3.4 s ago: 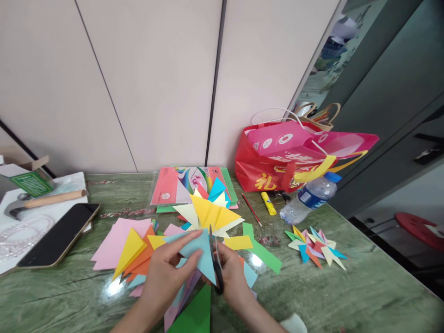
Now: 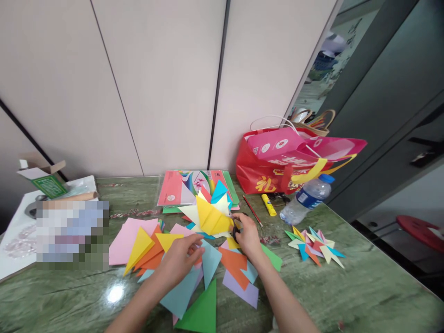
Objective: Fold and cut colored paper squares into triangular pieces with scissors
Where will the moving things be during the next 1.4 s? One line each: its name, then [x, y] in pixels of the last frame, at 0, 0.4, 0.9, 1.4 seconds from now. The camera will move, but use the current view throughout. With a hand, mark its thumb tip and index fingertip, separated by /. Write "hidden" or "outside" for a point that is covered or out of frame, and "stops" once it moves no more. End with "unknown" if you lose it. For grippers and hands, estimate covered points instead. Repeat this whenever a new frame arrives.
black-handled scissors: [234, 228] [233, 228] [221, 246] [220, 240]
creased yellow paper: [212, 217] [211, 212] [197, 225] [198, 218]
left hand: [202, 248]/[206, 240] [204, 245]/[206, 237] [198, 227]/[193, 240] [188, 221]/[186, 209]
right hand: [236, 227]/[231, 218] [231, 225]/[232, 220] [205, 246]/[214, 239] [203, 234]/[216, 231]

